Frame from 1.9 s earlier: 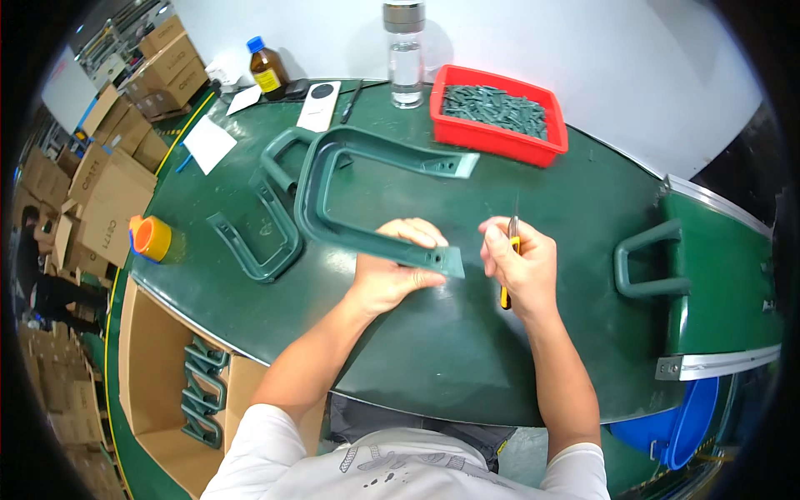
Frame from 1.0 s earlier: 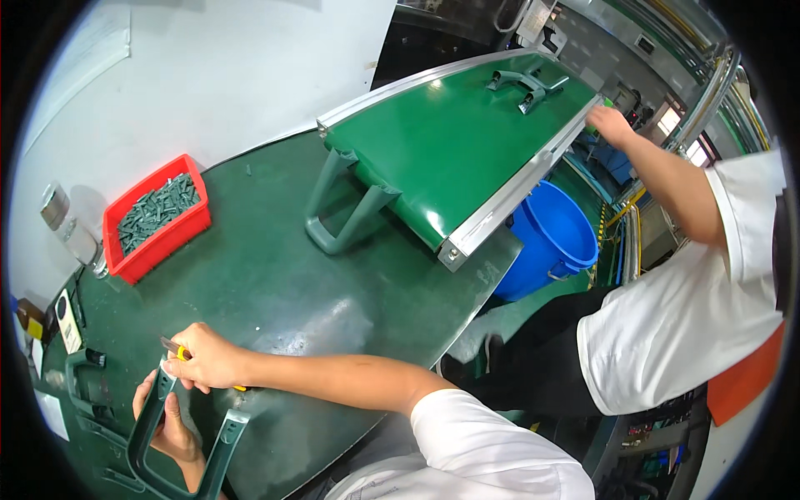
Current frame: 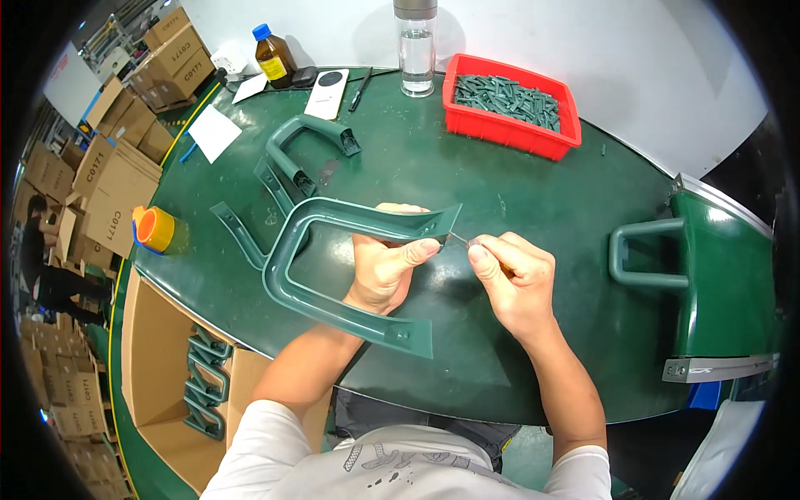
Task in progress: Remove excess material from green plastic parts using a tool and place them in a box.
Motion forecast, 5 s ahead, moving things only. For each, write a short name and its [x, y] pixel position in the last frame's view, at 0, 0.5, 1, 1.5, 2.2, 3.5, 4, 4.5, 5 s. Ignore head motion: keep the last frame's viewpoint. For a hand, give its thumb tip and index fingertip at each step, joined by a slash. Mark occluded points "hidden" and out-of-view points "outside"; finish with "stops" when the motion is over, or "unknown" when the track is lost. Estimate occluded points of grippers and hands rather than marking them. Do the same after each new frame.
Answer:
yellow utility knife: [481, 250] [484, 244] [514, 223] [490, 302] [455, 267] [534, 253] [543, 251] [501, 267] [614, 273]
green U-shaped plastic handle: [288, 250] [286, 249] [303, 250] [329, 202] [311, 203] [187, 376] [253, 404] [229, 381] hidden
green U-shaped plastic handle: [622, 255] [622, 255] [622, 255] [622, 255] [622, 255] [622, 255] [622, 255] [622, 255] [604, 244]
left hand: [431, 248]/[417, 209] [436, 254]/[424, 216] [442, 283]/[436, 233] [404, 244]/[417, 203] [431, 248]/[419, 210] [218, 411]/[211, 415] [248, 397]/[247, 393] [221, 385]/[221, 373] [204, 329]/[176, 302]
right hand: [471, 250]/[474, 245] [476, 242]/[478, 238] [509, 212]/[500, 235] [485, 237]/[465, 279] [454, 264]/[453, 302] [534, 201]/[516, 218] [543, 198]/[524, 214] [474, 243]/[475, 247] [589, 254]/[604, 251]

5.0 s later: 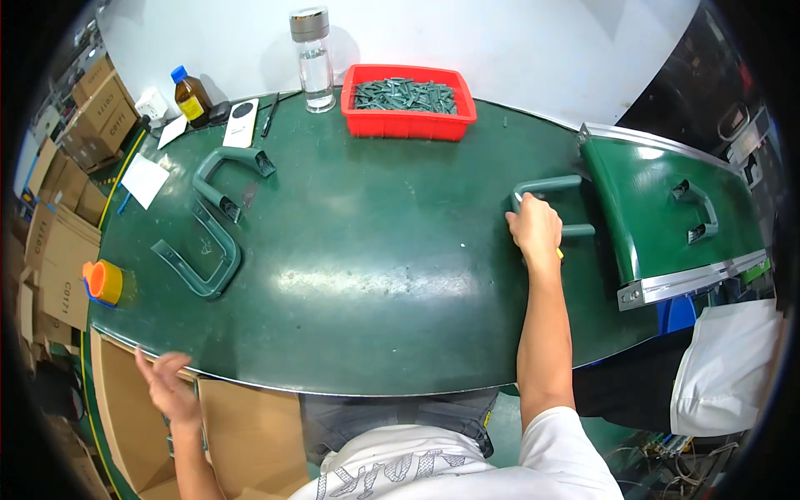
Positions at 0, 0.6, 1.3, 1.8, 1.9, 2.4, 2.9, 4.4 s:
yellow utility knife: [540, 227] [441, 235] [447, 227] [430, 238] [439, 233] [425, 240] [506, 282] [423, 246]
green U-shaped plastic handle: [522, 204] [400, 225] [394, 265] [395, 269] [401, 272] [388, 247] [368, 258] [309, 168]
left hand: [167, 365]/[137, 341] [330, 200]/[331, 201] [333, 233]/[326, 229] [330, 239]/[322, 239] [335, 244]/[326, 243] [358, 259]/[352, 259] [303, 212]/[305, 208] [373, 244]/[371, 222]
right hand: [511, 217]/[525, 210] [415, 222]/[403, 208] [413, 217]/[413, 217] [405, 233]/[410, 217] [410, 228]/[412, 221] [405, 246]/[411, 260] [475, 237]/[469, 222] [419, 252]/[421, 238]

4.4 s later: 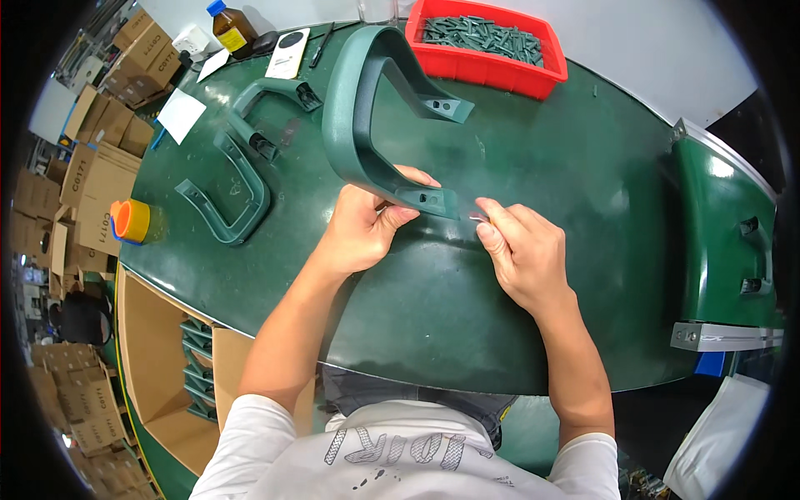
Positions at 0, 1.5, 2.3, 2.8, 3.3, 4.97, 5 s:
yellow utility knife: [485, 221] [490, 246] [487, 249] [492, 246] [494, 232] stops
green U-shaped plastic handle: [350, 106] [272, 139] [282, 130] [293, 133] [289, 137] [324, 129] [325, 128]
left hand: [424, 210]/[425, 181] [418, 247]/[402, 195] [418, 260]/[407, 204] [421, 264]/[412, 209] [427, 271]/[417, 218] [422, 219]/[413, 194] [423, 220]/[415, 194]
right hand: [478, 227]/[484, 210] [467, 248]/[475, 244] [463, 249]/[474, 248] [466, 244]/[477, 243] [489, 228]/[480, 227] [477, 236]/[489, 217] [477, 236]/[489, 218]

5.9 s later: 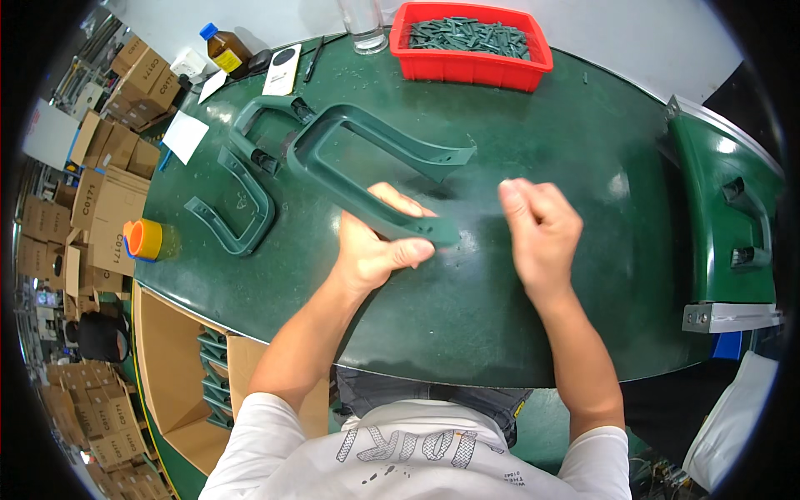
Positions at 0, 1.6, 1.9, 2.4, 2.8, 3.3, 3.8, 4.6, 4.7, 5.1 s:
yellow utility knife: [510, 190] [476, 232] [474, 231] [509, 226] [505, 267] [502, 274] [503, 275] [512, 285] [518, 267] [551, 243]
green U-shaped plastic handle: [319, 132] [270, 277] [268, 274] [273, 267] [270, 258] [274, 263] [279, 246] [286, 225] [354, 194] [218, 189]
left hand: [427, 248]/[412, 212] [432, 242]/[424, 190] [432, 245]/[427, 194] [444, 268]/[446, 220] [441, 270]/[444, 221] [443, 272]/[447, 228] unknown
right hand: [501, 193]/[509, 184] [462, 236]/[471, 232] [464, 234]/[473, 232] [488, 203]/[495, 211] [492, 212]/[485, 262] [482, 228]/[484, 280] [484, 229]/[484, 280] [484, 243]/[482, 270] [497, 207]/[488, 225] [531, 184]/[522, 192]

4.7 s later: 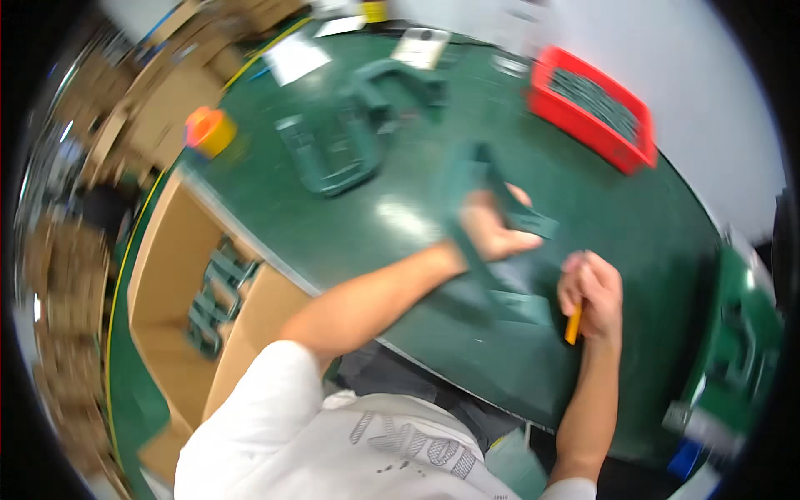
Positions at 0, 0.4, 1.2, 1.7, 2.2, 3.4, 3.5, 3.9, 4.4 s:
yellow utility knife: [575, 317] [597, 311] [598, 311] [580, 266] [696, 386] [570, 278] [586, 279] [599, 270] hidden
green U-shaped plastic handle: [469, 194] [352, 122] [226, 295] [208, 331] hidden hidden hidden hidden hidden
green U-shaped plastic handle: [744, 347] [744, 347] [744, 347] [744, 347] [744, 347] [518, 270] [546, 279] [575, 222] [588, 206]
left hand: [534, 239]/[522, 206] [317, 213]/[302, 199] [265, 359]/[262, 367] [188, 296]/[196, 304] [217, 217]/[217, 185] [484, 175]/[502, 188] [504, 191]/[519, 206] [528, 197]/[537, 197] [555, 213]/[534, 182]
right hand: [581, 263]/[566, 274] [604, 256]/[594, 260] [607, 259]/[597, 258] [570, 259]/[566, 258] [682, 363]/[701, 343] [552, 260]/[573, 238] [565, 269]/[582, 242] [581, 260]/[587, 248] [590, 238]/[592, 245]

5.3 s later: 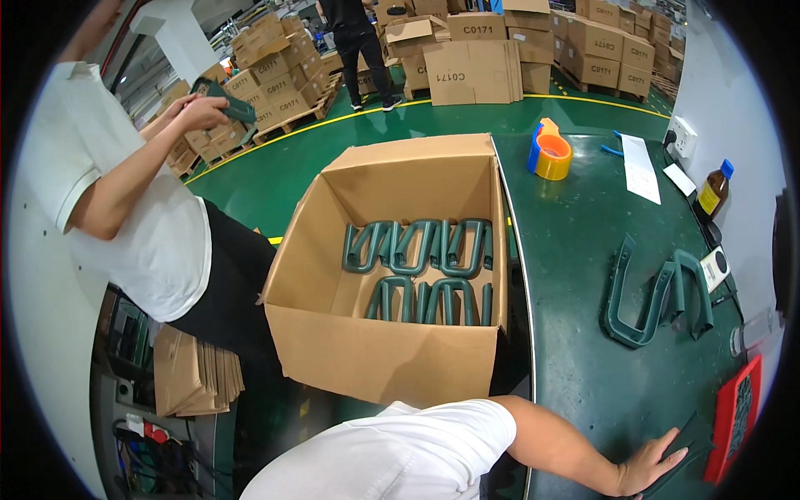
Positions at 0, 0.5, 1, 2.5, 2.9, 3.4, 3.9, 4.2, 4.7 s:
green U-shaped plastic handle: [675, 460] [671, 463] [666, 459] [597, 472] [598, 468] [596, 466] [559, 478] stops
left hand: [683, 453]/[683, 430] [683, 441]/[682, 424] [686, 413]/[679, 408] [682, 413]/[680, 444] [684, 409]/[681, 444] [683, 415]/[678, 447] [673, 447]/[657, 478] [671, 446]/[660, 475] [679, 443]/[672, 464]
right hand: [639, 494]/outside [646, 499]/outside outside outside outside/[647, 499] outside outside outside outside

